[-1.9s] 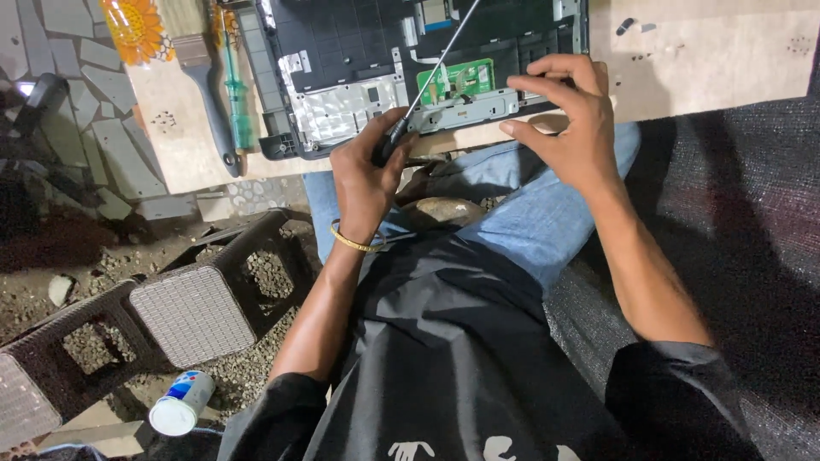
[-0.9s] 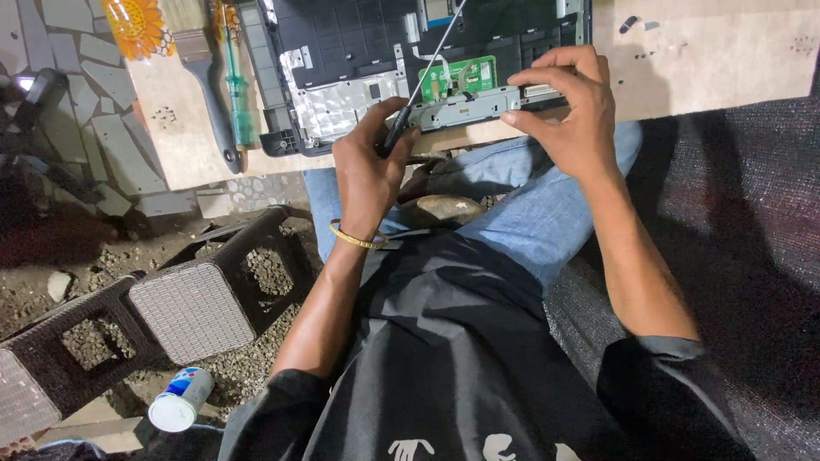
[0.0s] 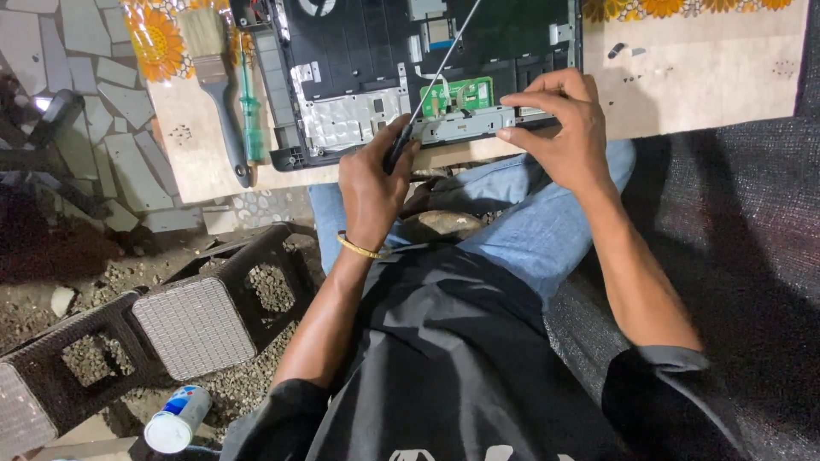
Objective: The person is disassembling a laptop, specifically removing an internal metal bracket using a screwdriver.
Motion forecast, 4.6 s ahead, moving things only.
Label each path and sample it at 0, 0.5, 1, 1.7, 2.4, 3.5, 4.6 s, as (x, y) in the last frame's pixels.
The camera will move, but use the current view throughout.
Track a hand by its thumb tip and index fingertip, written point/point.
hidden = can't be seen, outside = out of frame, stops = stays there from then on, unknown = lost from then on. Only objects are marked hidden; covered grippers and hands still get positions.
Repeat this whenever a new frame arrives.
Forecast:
long screwdriver with black and blue handle: (418, 110) (424, 113) (417, 116) (414, 120) (429, 123) (403, 220) (369, 237)
left hand: (412, 148)/(404, 116) (407, 166)/(403, 118) (403, 165)/(400, 123) (401, 169)/(400, 137) (426, 154)/(419, 119) (407, 231)/(404, 225) (372, 253)/(367, 248)
right hand: (501, 135)/(504, 104) (500, 131)/(506, 103) (517, 105)/(516, 89) (495, 95)/(498, 78) (487, 140)/(492, 109) (481, 135)/(486, 100) (494, 137)/(496, 106)

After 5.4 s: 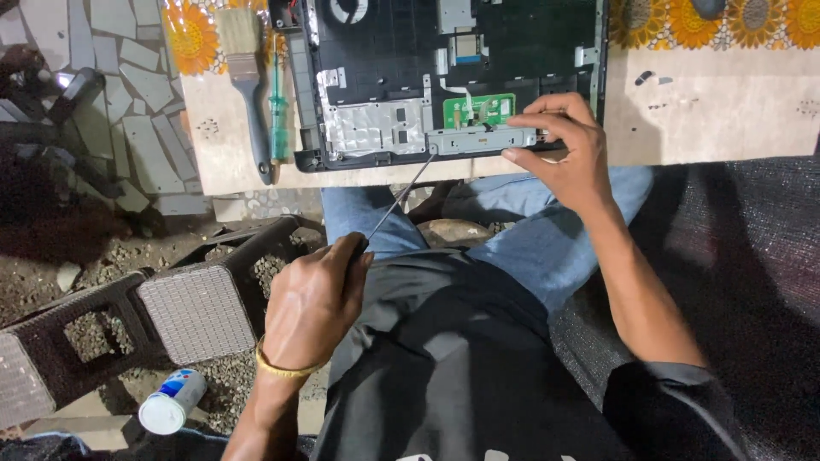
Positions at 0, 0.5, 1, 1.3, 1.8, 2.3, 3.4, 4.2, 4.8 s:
long screwdriver with black and blue handle: (363, 243) (358, 233) (344, 216) (356, 226) (399, 232) (408, 238) (401, 241) (386, 215) (313, 144)
left hand: (367, 261)/(362, 244) (361, 248)/(362, 228) (345, 228)/(347, 207) (361, 240)/(361, 221) (399, 246)/(399, 232) (410, 254)/(414, 249) (408, 249)/(406, 246) (384, 223)/(379, 239) (324, 143)/(328, 145)
right hand: (503, 144)/(506, 122) (500, 148)/(505, 122) (501, 152)/(506, 121) (465, 158)/(464, 125) (444, 160)/(441, 127) (442, 161)/(443, 130) (438, 157)/(441, 128) (439, 157)/(443, 130) (440, 156)/(448, 127)

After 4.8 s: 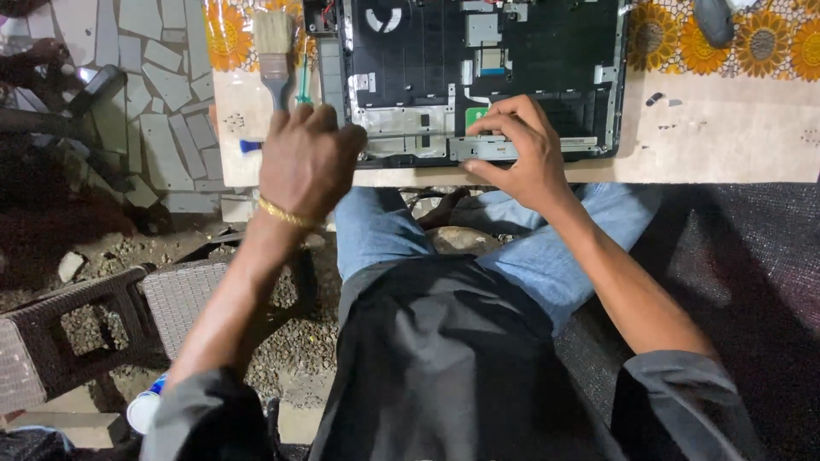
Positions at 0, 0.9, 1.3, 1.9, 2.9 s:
long screwdriver with black and blue handle: (340, 141) (375, 95) (361, 103) (365, 162) (355, 143)
silver metal bracket: (498, 149) (499, 152) (499, 149) (505, 104) (510, 50)
left hand: (350, 140)/(353, 142) (417, 104)/(376, 92) (399, 115)/(370, 101) (366, 176)/(366, 191) (350, 159)/(351, 135)
right hand: (460, 159)/(470, 132) (464, 166)/(473, 135) (467, 170)/(471, 143) (491, 126)/(506, 89) (506, 59)/outside

